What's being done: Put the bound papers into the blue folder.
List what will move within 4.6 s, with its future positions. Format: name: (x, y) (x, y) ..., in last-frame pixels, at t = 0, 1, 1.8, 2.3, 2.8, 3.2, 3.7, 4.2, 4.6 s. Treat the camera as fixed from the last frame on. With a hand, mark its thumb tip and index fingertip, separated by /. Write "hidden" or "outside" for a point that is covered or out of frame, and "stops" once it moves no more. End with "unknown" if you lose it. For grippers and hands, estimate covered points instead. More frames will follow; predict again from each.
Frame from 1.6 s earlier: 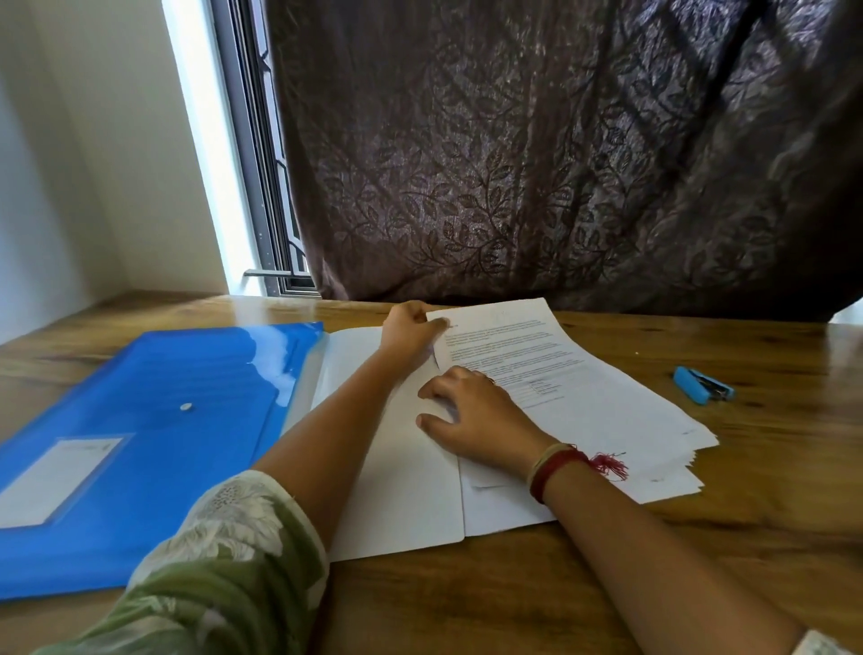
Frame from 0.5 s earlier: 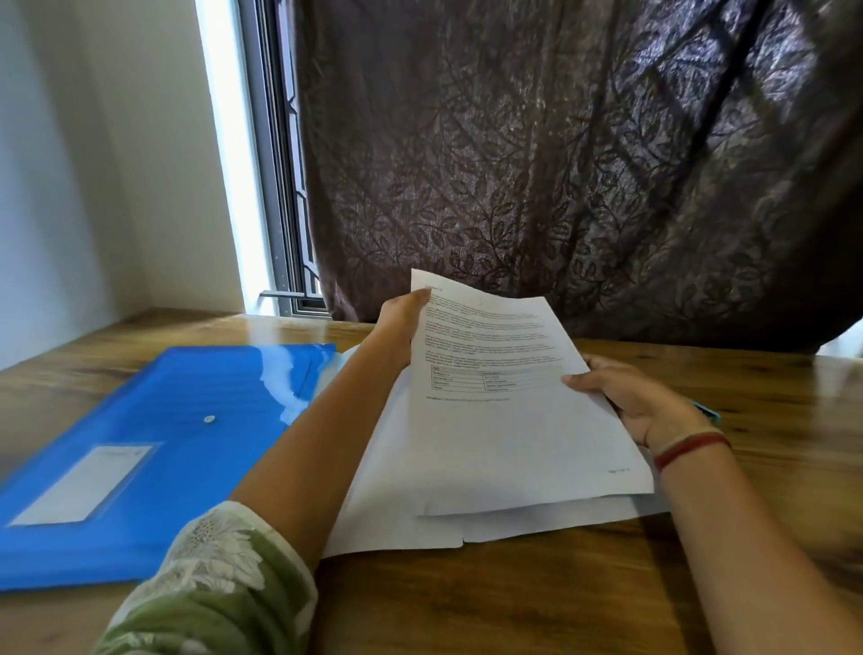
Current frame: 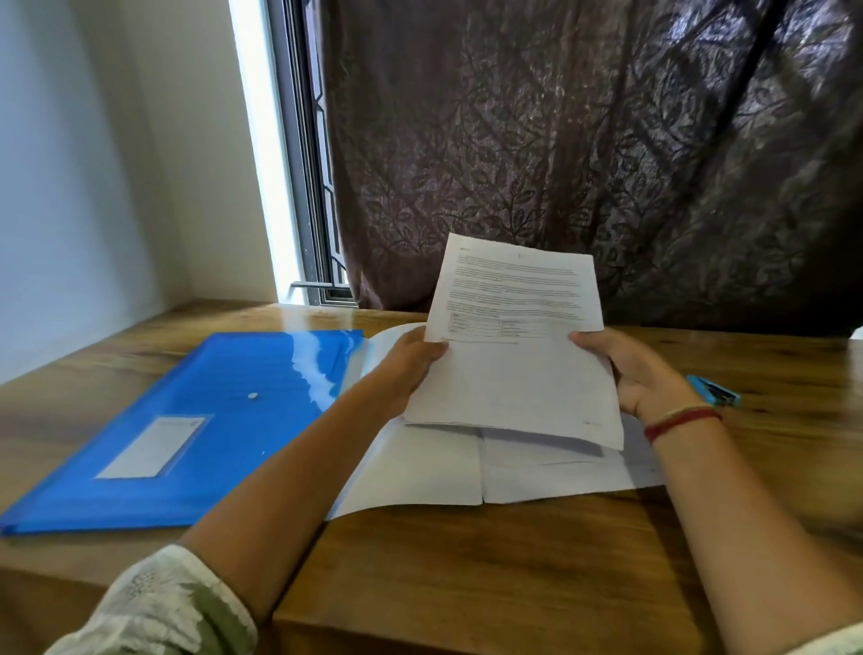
blue plastic folder with white flap: (232, 419) (232, 419) (205, 418) (206, 424) (201, 434) (207, 428) (235, 419) (234, 422) (256, 427)
stapled printed papers: (516, 344) (473, 397) (468, 405) (436, 424) (405, 387) (411, 402) (411, 387) (401, 386) (384, 401)
left hand: (444, 342)/(450, 336) (403, 386)/(393, 385) (320, 362)/(290, 385) (311, 358)/(287, 375) (300, 408)/(290, 392) (307, 383)/(315, 365) (326, 434)/(309, 443) (326, 416)/(300, 432) (354, 427)/(335, 438)
right hand: (569, 339)/(556, 329) (507, 392)/(503, 385) (512, 408)/(497, 386) (482, 407)/(473, 378) (440, 377)/(442, 361) (446, 388)/(440, 368) (451, 381)/(448, 370) (438, 380)/(433, 365) (360, 401)/(364, 387)

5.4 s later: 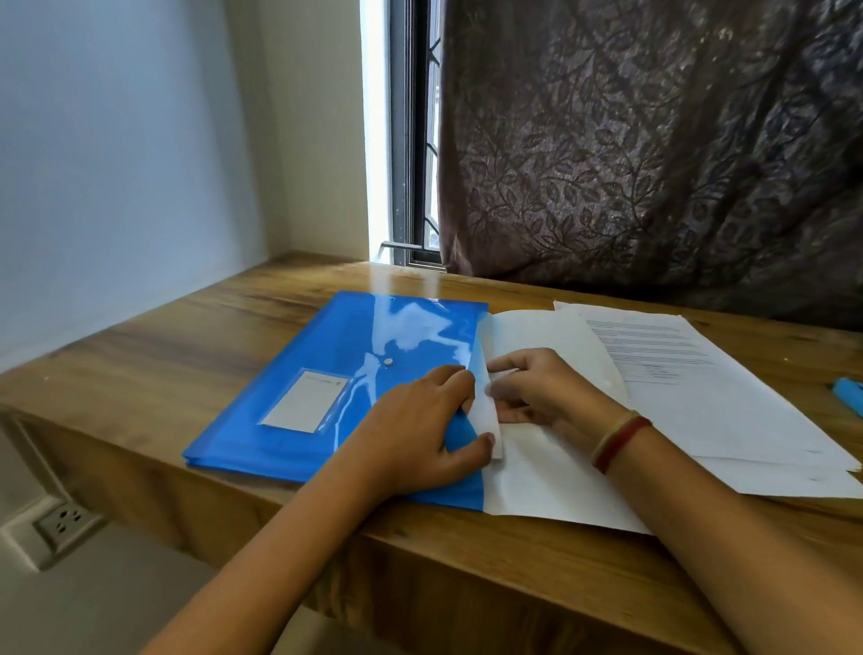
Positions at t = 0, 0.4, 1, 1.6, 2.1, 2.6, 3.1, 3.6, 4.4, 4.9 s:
blue plastic folder with white flap: (367, 385) (365, 384) (388, 366) (388, 366) (388, 366) (388, 366) (388, 366) (388, 366) (345, 386) (349, 388)
stapled printed papers: (688, 392) (688, 392) (688, 392) (688, 392) (688, 392) outside (814, 241) (753, 255) (646, 389) (620, 397)
left hand: (499, 440)/(467, 414) (501, 434)/(474, 412) (536, 434)/(511, 394) (555, 297)/(545, 302) (564, 297)/(558, 279) (645, 157)/(643, 145) (591, 160)/(566, 145) (582, 409)/(561, 377) (446, 327)/(420, 354) (450, 327)/(426, 355)
right hand: (486, 391)/(479, 372) (460, 397)/(454, 384) (601, 344)/(608, 337) (565, 378)/(574, 359) (568, 377)/(577, 358) (788, 271)/outside (837, 249)/(829, 243) (756, 293)/(755, 290) (688, 398)/(676, 386) (659, 378)/(643, 376)

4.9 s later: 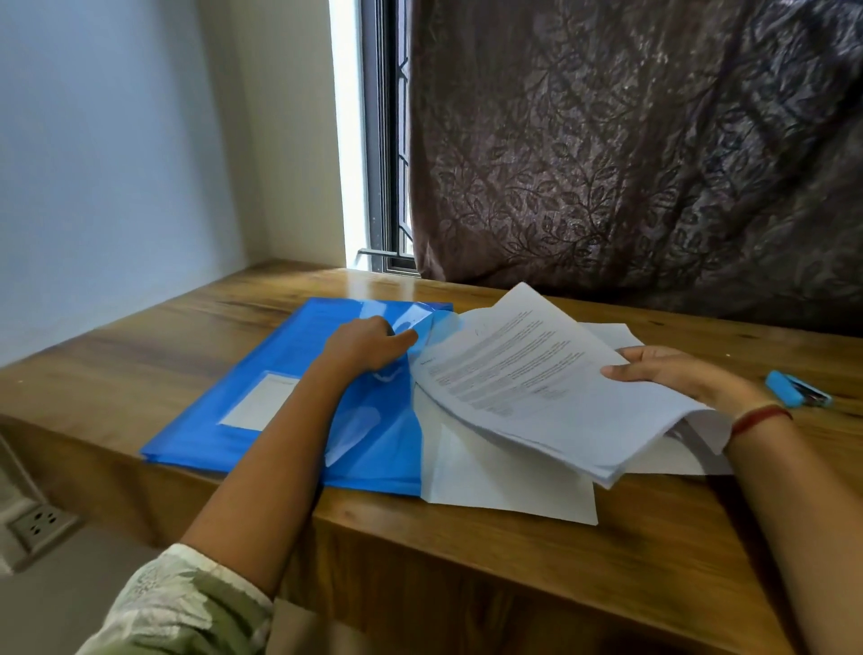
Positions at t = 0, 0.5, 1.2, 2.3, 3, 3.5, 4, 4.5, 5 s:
blue plastic folder with white flap: (307, 385) (324, 388) (321, 403) (343, 398) (360, 394) (359, 393) (358, 391) (376, 393) (369, 356)
stapled printed papers: (553, 388) (506, 382) (493, 366) (459, 384) (461, 373) hidden hidden hidden hidden
stapled printed papers: (618, 340) (618, 340) (618, 340) (618, 340) (618, 340) (618, 340) (618, 340) (638, 401) (639, 403)
left hand: (411, 328)/(389, 355) (432, 414)/(413, 370) (421, 393)/(423, 389) (305, 364)/(290, 355) (321, 373)/(295, 343) (319, 375)/(294, 342) (318, 377)/(289, 337) (382, 361)/(367, 308) (590, 332)/(581, 311)
right hand: (597, 372)/(588, 371) (551, 353)/(546, 347) (543, 346)/(537, 344) (476, 377)/(476, 370) (465, 370)/(463, 361) (442, 344)/(432, 347) (448, 313)/(435, 340) (617, 350)/(632, 349) (636, 374)/(659, 366)

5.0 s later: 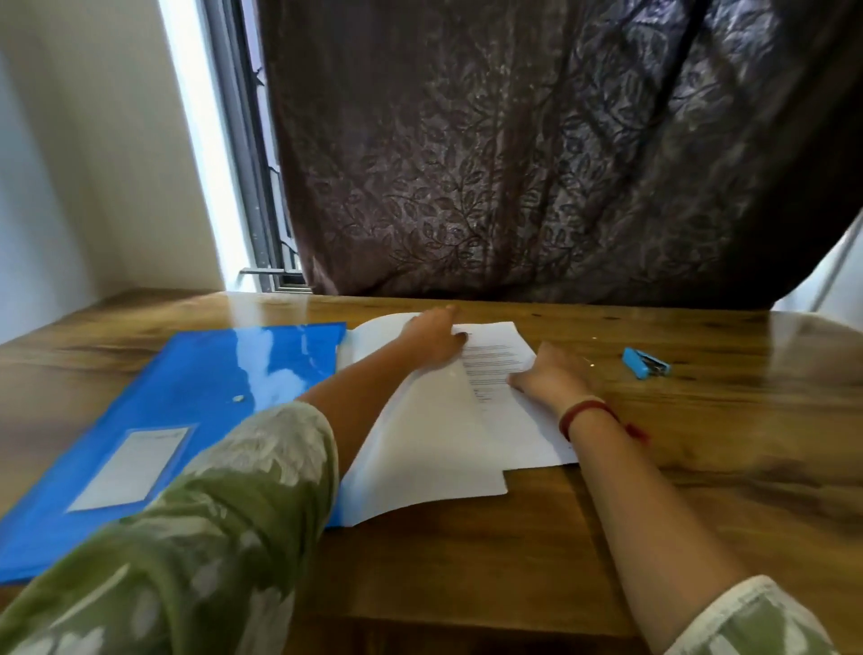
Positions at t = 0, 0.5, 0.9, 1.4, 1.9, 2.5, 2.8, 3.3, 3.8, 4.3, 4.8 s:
blue plastic folder with white flap: (216, 419) (216, 419) (216, 419) (216, 419) (216, 419) (216, 419) (216, 419) (216, 419) (206, 439) (197, 443) (185, 440)
stapled printed papers: (510, 398) (512, 393) (517, 379) (569, 287) (578, 207) (480, 212) (446, 255) (440, 304) (457, 351) (427, 446) (384, 421)
left hand: (467, 334)/(459, 314) (475, 344)/(455, 321) (480, 322)/(473, 317) (544, 195)/(534, 179) (485, 210)/(486, 216) (358, 263)/(364, 246) (356, 311)/(362, 288) (352, 323)/(351, 337) (319, 367)/(284, 375) (293, 360)/(285, 375) (312, 370)/(291, 364)
right hand: (509, 370)/(530, 359) (511, 376)/(538, 360) (522, 352)/(548, 350) (623, 280)/(618, 276) (623, 244)/(628, 230) (524, 280)/(518, 263) (492, 299)/(505, 283) (501, 320)/(487, 300) (520, 364)/(514, 362) (503, 410)/(486, 391) (468, 383)/(450, 358)

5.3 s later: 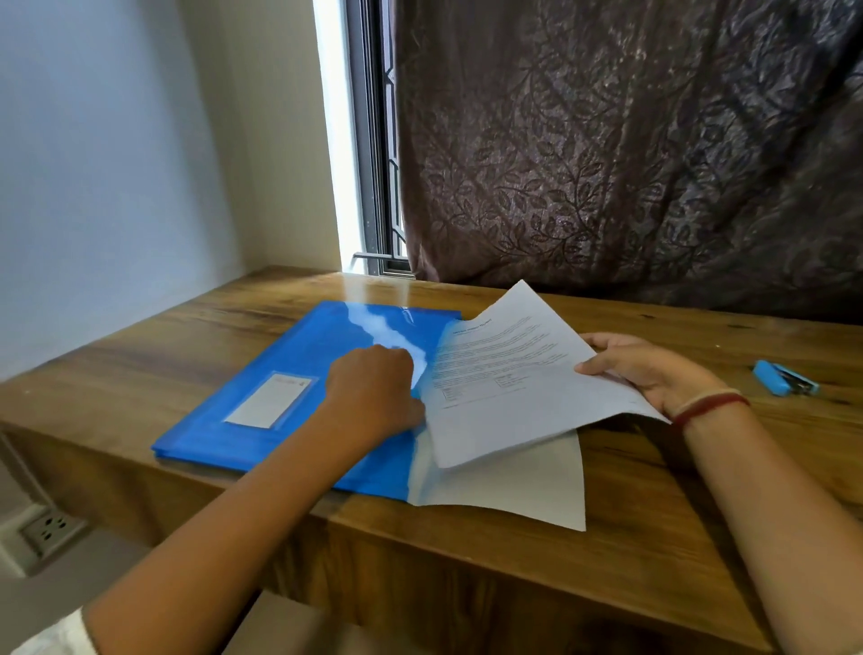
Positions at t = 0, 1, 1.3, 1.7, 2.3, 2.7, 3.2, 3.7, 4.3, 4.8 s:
blue plastic folder with white flap: (324, 389) (324, 388) (354, 407) (387, 411) (457, 412) (523, 407) stops
stapled printed papers: (512, 378) (484, 368) (487, 381) (518, 389) (567, 387) (593, 365) hidden hidden hidden hidden
left hand: (418, 393)/(396, 381) (432, 407)/(428, 365) (489, 420)/(487, 381) (403, 346)/(383, 316) (420, 381)/(392, 353) (456, 346)/(438, 334) (434, 332)/(431, 327) (446, 344)/(437, 333) (476, 383)/(464, 360) (474, 382)/(451, 334)
right hand: (572, 375)/(559, 354) (515, 367)/(517, 346) (485, 371)/(491, 358) (519, 379)/(527, 347) (583, 361)/(584, 365) (622, 357)/(614, 368) (596, 350)/(600, 360) (582, 355)/(584, 362) (567, 304)/(558, 322) (571, 291)/(563, 313)

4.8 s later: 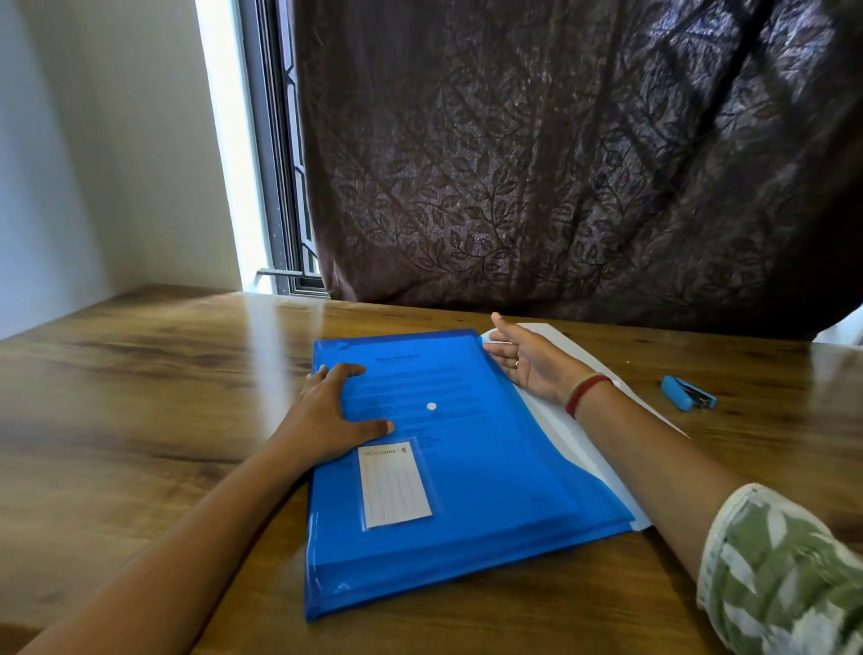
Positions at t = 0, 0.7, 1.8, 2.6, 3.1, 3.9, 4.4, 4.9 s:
left hand: (390, 421)/(363, 364) (380, 419)/(360, 363) (386, 416)/(371, 391) (500, 461)/(484, 407) (496, 473)/(485, 411) (414, 415)/(416, 398) (409, 410)/(415, 394) (408, 410)/(415, 395)
right hand: (491, 314)/(483, 335) (505, 364)/(489, 360) (516, 357)/(522, 346) (606, 360)/(627, 375) (574, 331)/(572, 330) (448, 399)/(436, 389) (442, 395)/(435, 392) (423, 406)/(423, 394)

